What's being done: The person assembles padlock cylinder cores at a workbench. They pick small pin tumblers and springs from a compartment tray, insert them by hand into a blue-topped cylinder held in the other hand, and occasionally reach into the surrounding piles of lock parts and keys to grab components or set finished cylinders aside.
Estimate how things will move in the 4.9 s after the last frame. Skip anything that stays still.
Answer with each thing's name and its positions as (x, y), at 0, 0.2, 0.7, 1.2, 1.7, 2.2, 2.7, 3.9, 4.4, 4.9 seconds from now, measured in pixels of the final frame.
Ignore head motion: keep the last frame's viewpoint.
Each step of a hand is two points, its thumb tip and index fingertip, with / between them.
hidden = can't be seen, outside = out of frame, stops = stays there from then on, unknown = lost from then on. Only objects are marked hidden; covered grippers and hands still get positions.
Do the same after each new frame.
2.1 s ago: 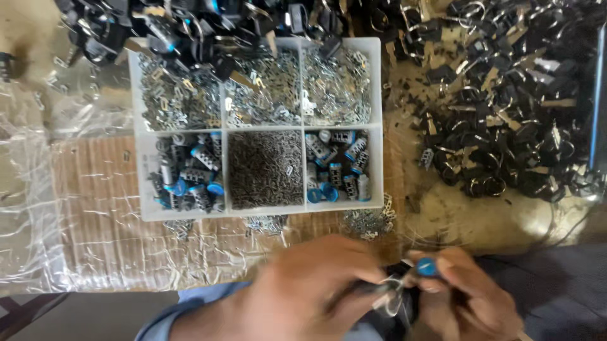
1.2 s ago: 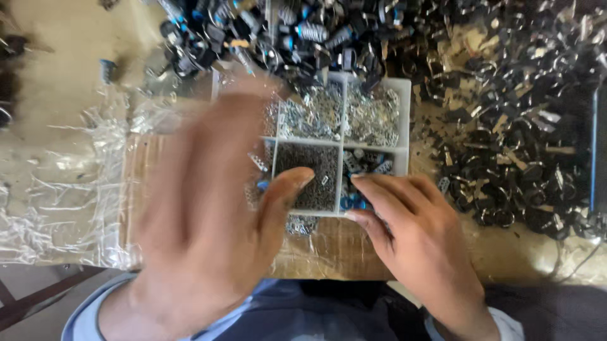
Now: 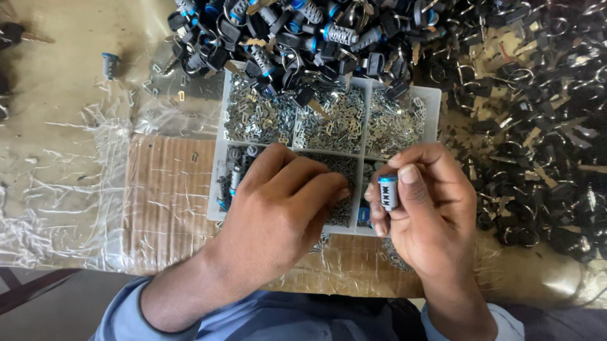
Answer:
blue-topped lock cylinder: (388, 192) (385, 177) (375, 184) (376, 193) (372, 196) (368, 195) (370, 177) (364, 195) stops
left hand: (336, 200)/(341, 184) (325, 205)/(341, 181) (334, 201)/(350, 190) (355, 199)/(350, 186) (350, 203)/(341, 194) (343, 204)/(334, 193) (321, 184)/(318, 172) (345, 190)/(337, 178) (355, 203)/(327, 196) (347, 201)/(325, 190)
right hand: (414, 173)/(396, 170) (402, 179)/(389, 160) (385, 187)/(386, 172) (370, 205)/(383, 186) (368, 204)/(380, 181) (366, 203)/(379, 180) (362, 194)/(373, 162) (361, 205)/(378, 183) (355, 210)/(372, 184) (359, 211)/(376, 188)

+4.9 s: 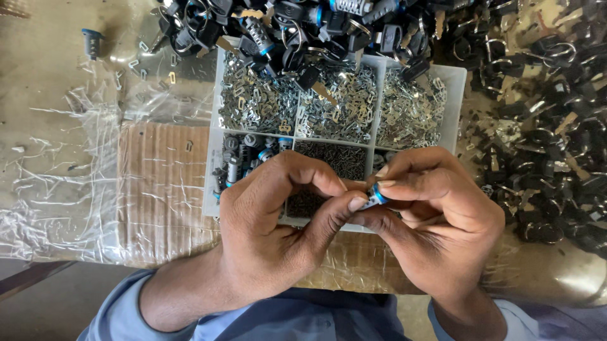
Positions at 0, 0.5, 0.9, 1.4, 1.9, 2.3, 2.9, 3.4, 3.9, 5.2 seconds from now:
blue-topped lock cylinder: (373, 197) (373, 195) (368, 196) (379, 179) (358, 206) (364, 197) (372, 183) (379, 171) (374, 180) (380, 176)
left hand: (355, 200)/(330, 188) (352, 200)/(330, 185) (363, 209)/(333, 191) (350, 189)/(345, 164) (342, 206)/(326, 196) (309, 201)/(305, 187) (320, 200)/(305, 181) (339, 182)/(337, 166) (357, 190)/(353, 171) (352, 190)/(350, 176)
right hand: (367, 209)/(387, 185) (367, 210)/(386, 180) (361, 208)/(379, 187) (375, 196)/(396, 165) (345, 216)/(373, 197) (336, 214)/(352, 210) (344, 213)/(348, 203) (369, 190)/(385, 144) (372, 196)/(387, 163) (376, 192)/(395, 164)

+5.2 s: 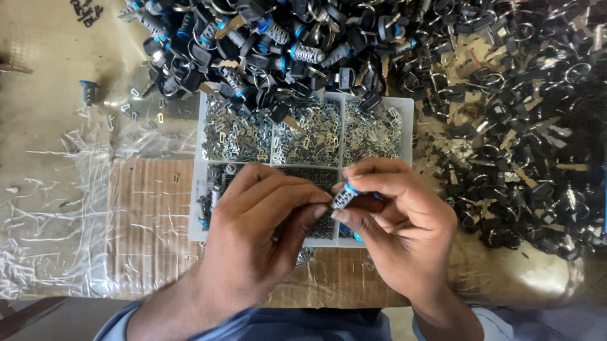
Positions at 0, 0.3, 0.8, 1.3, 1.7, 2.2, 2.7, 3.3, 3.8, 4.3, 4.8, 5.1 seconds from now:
blue-topped lock cylinder: (344, 196) (340, 204) (390, 251) outside outside (427, 330) (458, 287) outside outside outside outside outside
black-headed keys on a ring: hidden hidden hidden hidden hidden (283, 340) (416, 286) stops
left hand: (319, 210)/(315, 198) (322, 214)/(317, 203) (303, 231)/(304, 218) (460, 120)/(468, 104) (474, 115)/(475, 103) (284, 340)/(293, 320) (358, 318)/(367, 301) (282, 324)/(296, 294) (250, 289)/(227, 247) (241, 338)/(252, 314) outside/(350, 337) outside
right hand: (343, 212)/(356, 185) (339, 215)/(346, 194) (376, 263)/(392, 222) outside outside outside/(443, 325) (442, 306)/(475, 289) outside/(369, 319) outside outside outside/(362, 333) outside

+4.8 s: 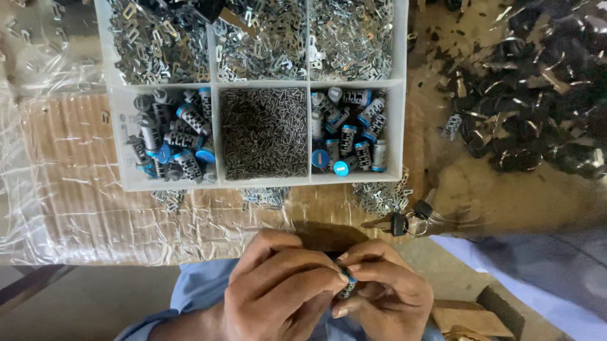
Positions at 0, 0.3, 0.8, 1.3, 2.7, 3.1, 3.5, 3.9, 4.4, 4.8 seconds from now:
blue-topped lock cylinder: (347, 285) (326, 309) (376, 295) (351, 281) (338, 282) (315, 285) (290, 316) (315, 281) (298, 289) (312, 282)
left hand: (339, 289)/(334, 280) (315, 315)/(316, 291) (319, 274)/(337, 246) (341, 289)/(341, 284) (300, 284)/(298, 281) (290, 317)/(293, 297) (272, 321)/(273, 294) (260, 289)/(257, 262) (269, 300)/(263, 291) (279, 305)/(279, 287)
right hand: (339, 302)/(352, 271) (325, 309)/(330, 289) (362, 314)/(384, 280) (339, 299)/(357, 269) (332, 299)/(347, 267) (315, 302)/(322, 270) (297, 319)/(293, 294) (306, 301)/(316, 263) (295, 305)/(300, 270) (307, 287)/(313, 263)

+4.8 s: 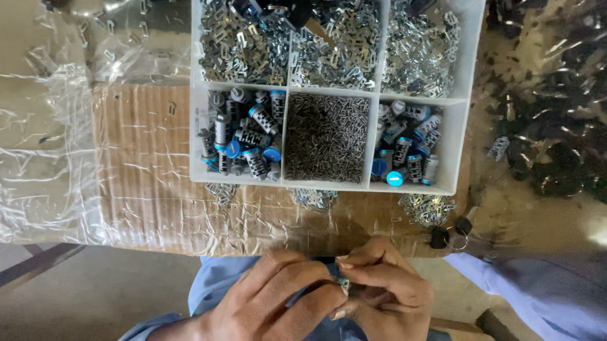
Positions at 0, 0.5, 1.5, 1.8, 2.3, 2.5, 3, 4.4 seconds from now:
blue-topped lock cylinder: (342, 287) (360, 294) (363, 282) (365, 283) (355, 308) (379, 304) (376, 291) (435, 270)
black-headed keys on a ring: (451, 234) (451, 234) (451, 234) (451, 234) (451, 234) (451, 234) (451, 234) (329, 277)
left hand: (317, 306)/(321, 289) (306, 263)/(319, 228) (308, 264)/(306, 257) (345, 297)/(357, 288) (349, 334)/(355, 314) (360, 311)/(366, 277) (352, 287)/(354, 282) (361, 299)/(351, 266)
right hand: (336, 291)/(345, 269) (350, 312)/(366, 278) (349, 297)/(372, 265) (361, 291)/(371, 267) (355, 317)/(360, 291) (373, 318)/(387, 291) (367, 304)/(384, 275) (432, 282)/(443, 257)

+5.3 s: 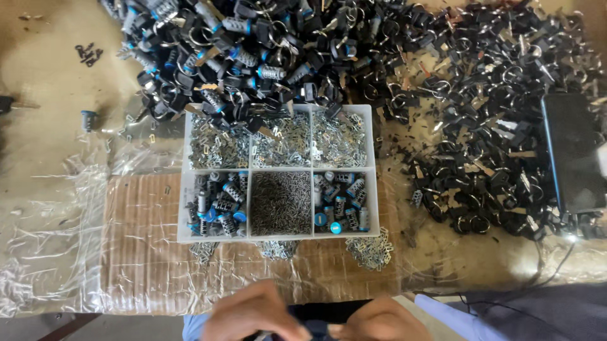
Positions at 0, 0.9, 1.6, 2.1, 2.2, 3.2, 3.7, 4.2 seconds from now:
left hand: (289, 330)/(287, 325) (318, 309)/(311, 304) (304, 328)/(307, 309) (302, 314)/(295, 305) (299, 309)/(295, 297) unknown

